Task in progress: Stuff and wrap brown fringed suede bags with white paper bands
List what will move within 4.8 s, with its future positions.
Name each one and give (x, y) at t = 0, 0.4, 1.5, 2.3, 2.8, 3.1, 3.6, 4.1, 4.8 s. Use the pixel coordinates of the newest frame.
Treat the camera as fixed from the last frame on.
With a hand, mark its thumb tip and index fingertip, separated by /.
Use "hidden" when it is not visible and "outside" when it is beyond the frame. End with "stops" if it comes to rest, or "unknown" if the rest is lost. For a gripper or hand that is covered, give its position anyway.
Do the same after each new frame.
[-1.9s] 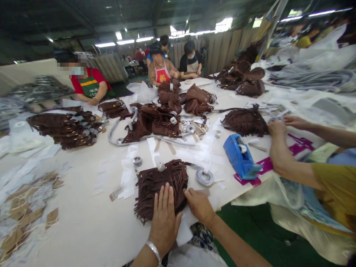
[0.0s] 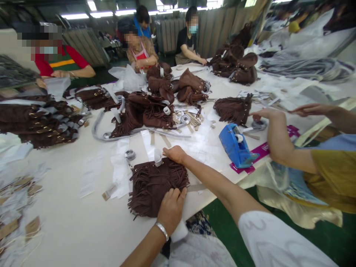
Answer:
brown fringed suede bag: (159, 187) (155, 188) (152, 190) (153, 194) (157, 190) stops
left hand: (180, 201)/(186, 190) (181, 202)/(187, 191) (161, 204)/(159, 187) (165, 218)/(160, 194) (160, 204)/(162, 190) (160, 197)/(160, 192) (159, 202)/(161, 192) (138, 211)/(152, 198) (143, 222)/(153, 210)
right hand: (162, 156)/(165, 152) (175, 151)/(171, 148) (173, 177)/(168, 168) (183, 177)/(176, 170) (181, 197)/(185, 188) (189, 195)/(186, 185) (183, 191)/(184, 188) (185, 193)/(183, 191) (195, 195)/(187, 191)

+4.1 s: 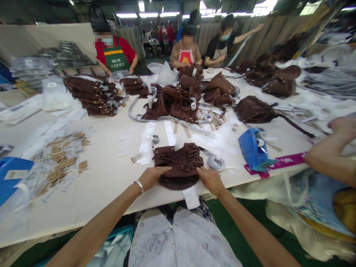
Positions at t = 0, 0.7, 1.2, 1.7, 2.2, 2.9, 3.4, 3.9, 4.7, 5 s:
left hand: (159, 175)/(172, 169) (161, 184)/(171, 177) (161, 186)/(170, 176) (170, 192)/(171, 175) (168, 190)/(170, 175) (179, 171)/(183, 165) (147, 163)/(138, 154) (180, 175)/(179, 163) (179, 175)/(176, 162) (177, 175)/(176, 159)
right hand: (199, 174)/(197, 173) (207, 178)/(200, 174) (177, 193)/(170, 177) (208, 176)/(208, 169) (193, 167)/(200, 158) (185, 174)/(178, 169) (186, 176)/(179, 169) (186, 174)/(181, 166) (181, 158)/(176, 154) (180, 162)/(175, 155)

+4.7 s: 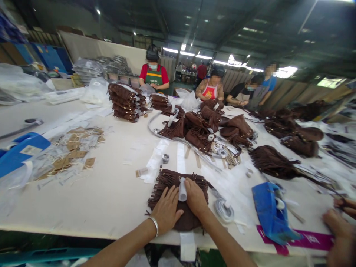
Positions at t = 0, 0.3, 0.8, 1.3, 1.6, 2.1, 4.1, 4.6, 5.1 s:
brown fringed suede bag: (180, 198) (180, 198) (180, 197) (181, 196) (179, 195) (180, 197) (182, 195) (178, 192) (171, 189)
left hand: (183, 211)/(183, 194) (180, 209)/(184, 190) (182, 210)/(186, 192) (184, 235)/(186, 194) (178, 235)/(185, 194) (171, 239)/(188, 195) (184, 216)/(191, 201) (182, 208)/(190, 197) (175, 208)/(181, 190)
right hand: (188, 189)/(184, 183) (187, 195)/(183, 184) (194, 225)/(193, 203) (205, 222)/(204, 206) (185, 252)/(190, 228) (202, 246)/(189, 230) (191, 205)/(190, 197) (179, 168)/(185, 159) (174, 163)/(177, 156)

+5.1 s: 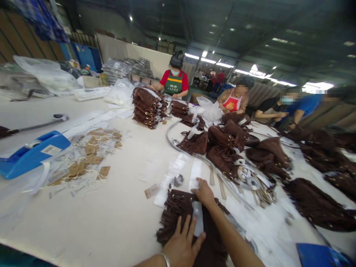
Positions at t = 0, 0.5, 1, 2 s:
brown fringed suede bag: (192, 226) (202, 231) (205, 241) (200, 199)
left hand: (196, 258)/(206, 234) outside/(214, 244) outside/(216, 253) (188, 204)/(192, 197)
right hand: (194, 188)/(198, 178) (201, 192)/(203, 182) (201, 188)/(200, 180) (187, 177)/(182, 171)

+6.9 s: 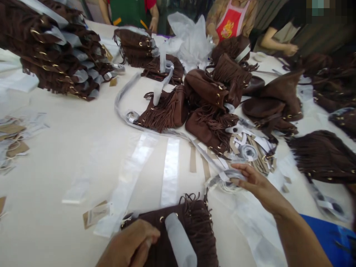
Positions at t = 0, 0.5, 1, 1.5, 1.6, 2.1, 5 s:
brown fringed suede bag: (175, 239) (176, 231) (167, 227) (167, 222) (168, 222) (168, 226) hidden
large plastic-wrapped strap coil: (232, 179) (225, 175) (221, 170) (209, 169) (207, 168) (174, 198) hidden
left hand: (154, 226)/(163, 223) (200, 208)/(186, 207) (217, 249)/(214, 217) (194, 220)/(196, 207) (173, 211)/(176, 203) (174, 224)/(177, 221) unknown
right hand: (234, 179)/(232, 166) (227, 173)/(226, 165) (221, 166)/(221, 160) (215, 168)/(213, 156) (213, 169)/(211, 158) (165, 199)/(163, 185) unknown

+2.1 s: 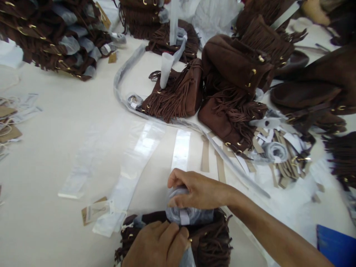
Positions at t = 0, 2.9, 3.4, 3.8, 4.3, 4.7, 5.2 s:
brown fringed suede bag: (175, 241) hidden hidden hidden outside outside outside

